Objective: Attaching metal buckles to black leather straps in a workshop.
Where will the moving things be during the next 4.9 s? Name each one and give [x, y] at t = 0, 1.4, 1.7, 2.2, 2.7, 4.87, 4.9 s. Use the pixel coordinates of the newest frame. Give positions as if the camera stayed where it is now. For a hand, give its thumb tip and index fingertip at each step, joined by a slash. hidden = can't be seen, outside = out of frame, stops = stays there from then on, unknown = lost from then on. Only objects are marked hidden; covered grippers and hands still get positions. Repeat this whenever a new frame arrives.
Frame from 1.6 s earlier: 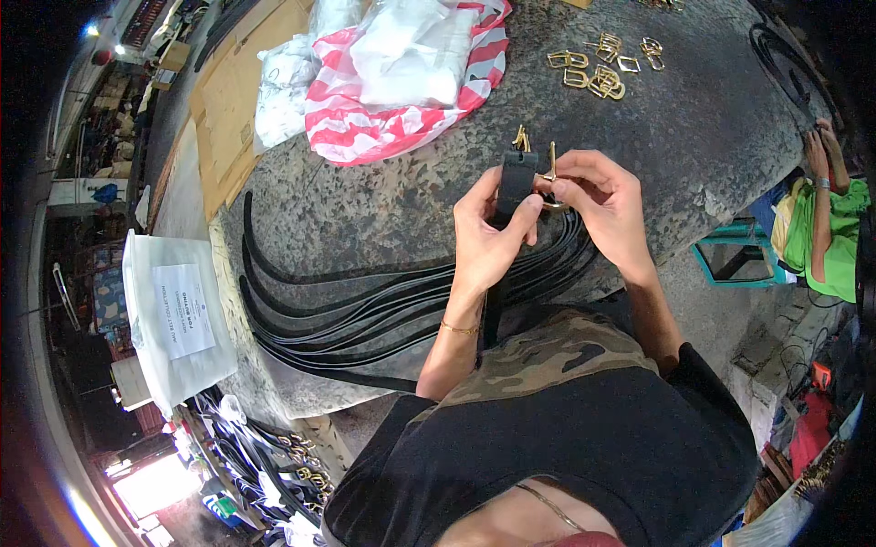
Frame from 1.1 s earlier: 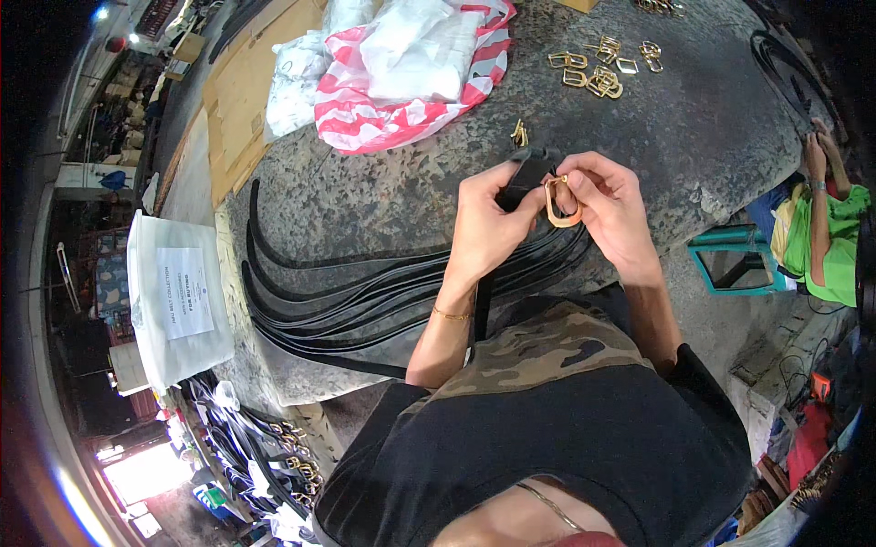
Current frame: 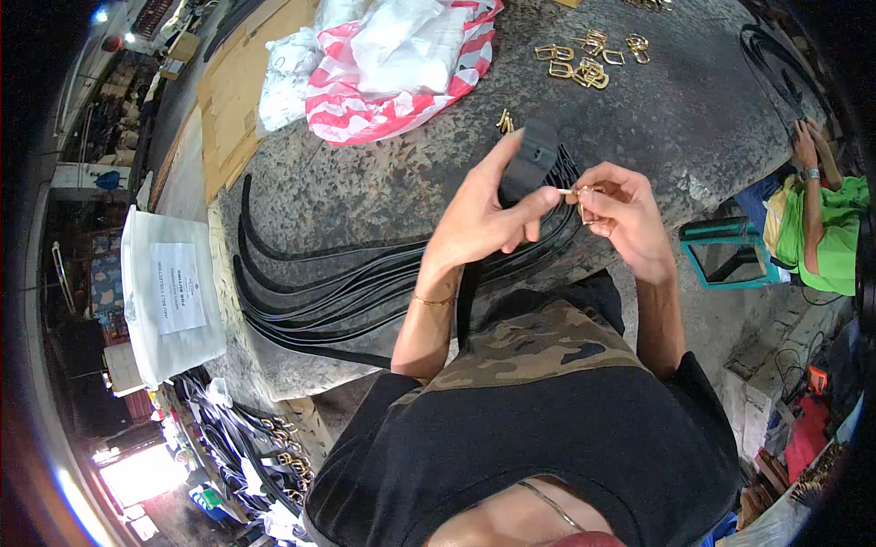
black leather strap: [467, 301] [378, 265] [384, 264] [372, 275] [421, 281] [377, 278] [377, 279]
gold metal buckle: [582, 201] [569, 216] [574, 200] [577, 202] [578, 233] [569, 216] [569, 217]
left hand: [553, 196]/[541, 151] [540, 241]/[553, 188] [543, 224]/[548, 199] [510, 252]/[511, 232] [497, 269]/[511, 243] [533, 255]/[524, 234] [534, 256]/[524, 234]
right hand: [586, 194]/[579, 186] [567, 191]/[550, 176] [583, 180]/[576, 171] [553, 219]/[555, 207] [565, 244]/[566, 228] [552, 248]/[539, 214] [552, 249]/[539, 217]

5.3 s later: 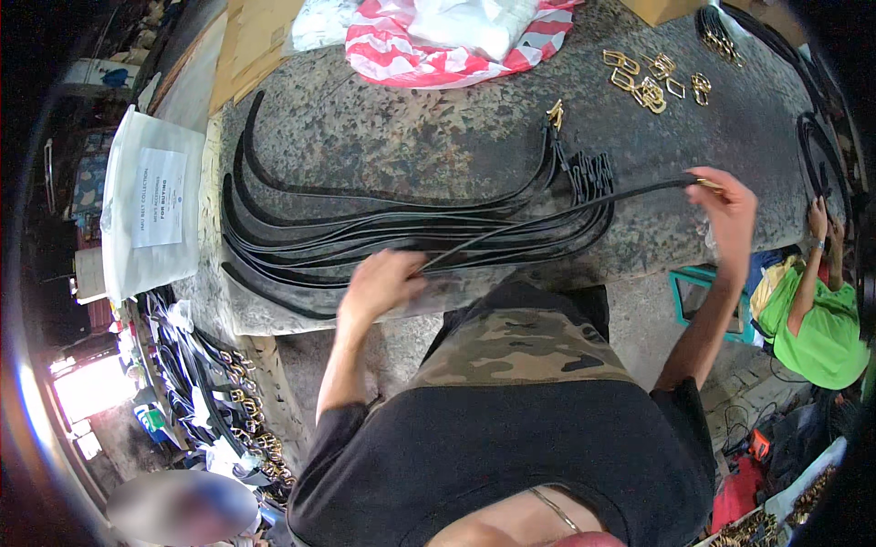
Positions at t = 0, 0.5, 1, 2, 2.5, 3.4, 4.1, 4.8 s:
black leather strap: [472, 242] [406, 105] [422, 126] [371, 200] [368, 188] [384, 198] stops
gold metal buckle: [708, 183] [767, 131] [650, 97] [560, 132] [560, 120] stops
black leather strap: hidden hidden hidden hidden hidden [456, 255] [480, 337] [460, 321]
left hand: [422, 284]/[417, 268] [257, 187]/[259, 165] [269, 164]/[265, 152] [548, 192]/[533, 177] [551, 204]/[540, 178] [609, 299]/[621, 277] [662, 311]/[649, 316] [588, 330]/[580, 330]
right hand: [694, 191]/[691, 171] [760, 129]/[761, 115] [654, 100]/[651, 89] [567, 127]/[553, 133] [580, 205]/[585, 154] [640, 187]/[632, 159] [730, 289]/[712, 280] [618, 307]/[621, 298]

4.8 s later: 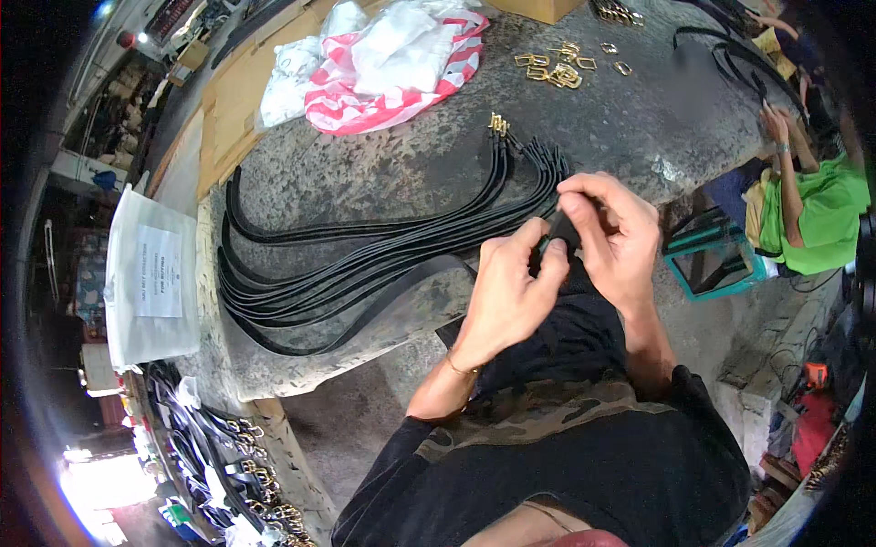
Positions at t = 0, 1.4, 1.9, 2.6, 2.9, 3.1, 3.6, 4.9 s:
black leather strap: [427, 267] [437, 275] [472, 245] [470, 232] [455, 241] [444, 248] [399, 267] [383, 267]
gold metal buckle: hidden hidden hidden hidden hidden hidden [559, 86] [510, 237]
left hand: [559, 247]/[554, 256] [534, 277]/[549, 273] [561, 305]/[581, 260] [547, 304]/[561, 280] [560, 276]/[548, 245] [552, 279]/[546, 248] [531, 325]/[543, 286] [501, 241]/[493, 248]
right hand: [568, 198]/[566, 189] [574, 233]/[561, 174] [592, 205]/[560, 208] [607, 187]/[580, 162] [550, 219]/[541, 192] [571, 99]/[572, 96] [562, 85]/[564, 80] [512, 233]/[499, 213]

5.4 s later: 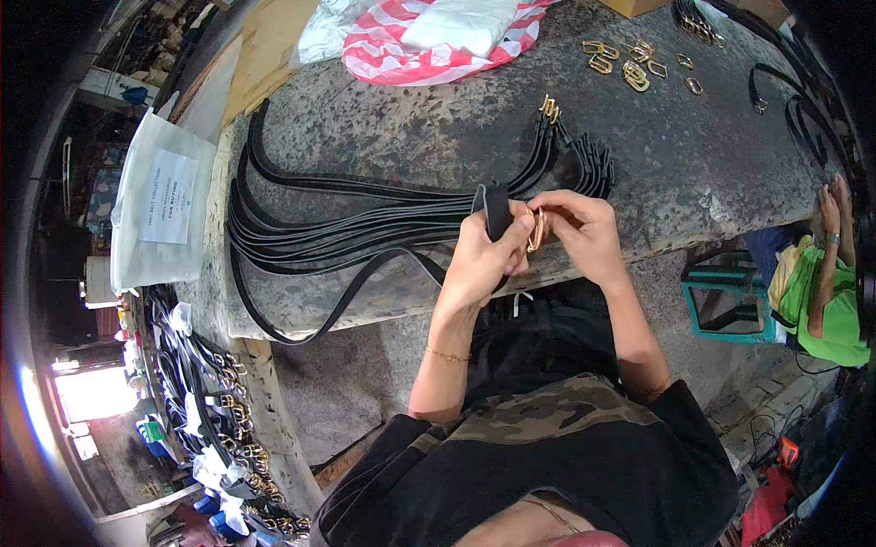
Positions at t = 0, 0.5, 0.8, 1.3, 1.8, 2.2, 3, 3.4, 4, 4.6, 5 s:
black leather strap: [400, 250] [396, 253] [399, 267] [421, 339] [512, 266] [530, 268] [541, 264] [548, 264] [541, 264] [533, 252] [546, 257]
gold metal buckle: [537, 230] [536, 233] [555, 241] [529, 244] [554, 258] [580, 257] [590, 255] [592, 264] [576, 251] [570, 250] [586, 251]
left hand: [528, 215]/[532, 224] [520, 218]/[520, 213] [537, 238]/[531, 226] [517, 241]/[517, 237] [542, 267]/[537, 269] [554, 270]/[548, 264] [561, 274]/[559, 272] [580, 278]/[577, 280] [565, 260]/[561, 262] [564, 249]/[564, 251] [573, 255]/[569, 262]
right hand: [542, 218]/[533, 207] [535, 207]/[522, 209] [544, 210]/[534, 208] [540, 208]/[513, 224] [557, 230]/[555, 234] [567, 244]/[572, 235] [584, 242]/[591, 238] [590, 236]/[575, 246] [573, 229]/[566, 229] [576, 223]/[562, 231] [587, 220]/[577, 232]

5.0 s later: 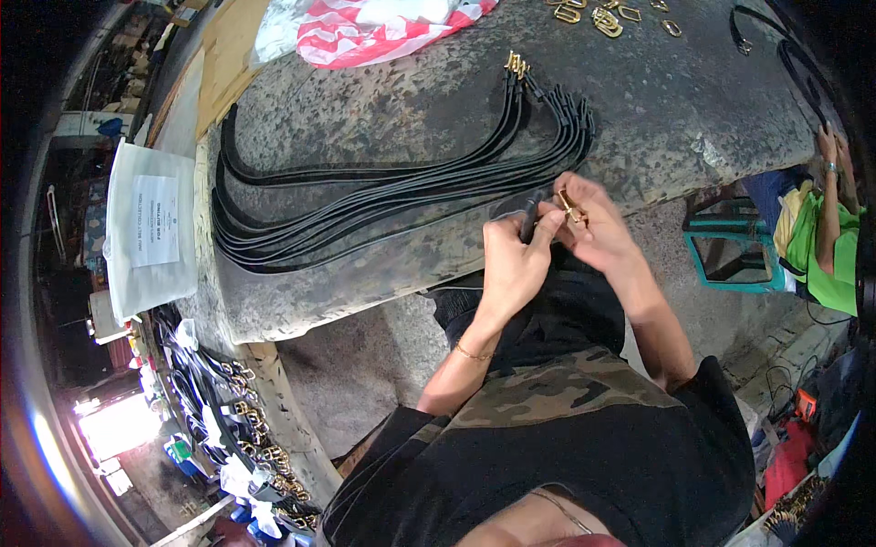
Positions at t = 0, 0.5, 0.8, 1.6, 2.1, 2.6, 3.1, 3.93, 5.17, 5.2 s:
black leather strap: [527, 220] [528, 221] [530, 226] [526, 223] [526, 220] [523, 205] [507, 186] [524, 245] [528, 262] [527, 261]
gold metal buckle: [571, 209] [576, 223] [576, 227] [578, 206] [571, 206] [583, 196] [574, 209] hidden [548, 232] [548, 229]
left hand: [556, 214]/[554, 223] [549, 218]/[544, 219] [557, 220]/[556, 228] [545, 215]/[540, 215] [545, 216]/[541, 217] [540, 204]/[535, 216] [517, 206]/[511, 201] [524, 264]/[501, 230] [513, 292]/[533, 255] [512, 292]/[532, 254]
right hand: [568, 176]/[558, 190] [570, 201]/[569, 206] [584, 200]/[567, 206] [567, 206]/[564, 193] [574, 200]/[562, 191] [570, 202]/[568, 186] [565, 204]/[560, 194] [513, 244]/[495, 228] [552, 257]/[530, 225] [550, 255]/[532, 224]

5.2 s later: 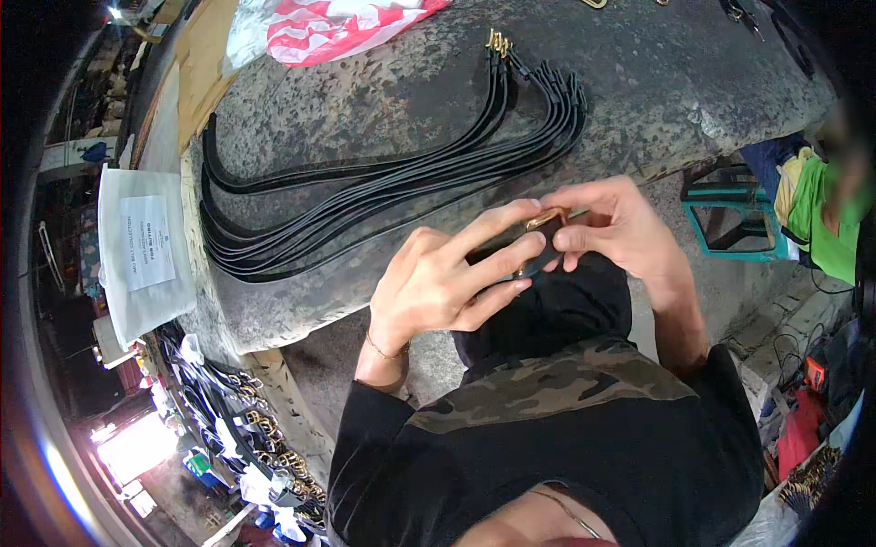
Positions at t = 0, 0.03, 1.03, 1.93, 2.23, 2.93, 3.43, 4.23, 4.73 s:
black leather strap: [527, 252] [526, 251] [524, 232] [552, 221] [570, 245] [563, 256] [561, 253] [575, 276] [592, 288]
gold metal buckle: [546, 219] [546, 216] [551, 219] [591, 196] [619, 225] [628, 269] [633, 261] [642, 241] [648, 228]
left hand: [514, 284]/[532, 245] [513, 284]/[531, 244] [550, 264]/[532, 230] [564, 225]/[551, 241] [579, 253]/[578, 239] [568, 278]/[574, 227] [578, 286]/[560, 234] [596, 303]/[596, 242] [624, 257]/[630, 248]
right hand: [553, 245]/[526, 212] [550, 243]/[529, 211] [562, 216]/[554, 215] [607, 194]/[603, 173] [603, 249]/[603, 225] [614, 274]/[613, 264] [618, 277]/[617, 267] [634, 301]/[633, 296] [632, 256]/[617, 237]

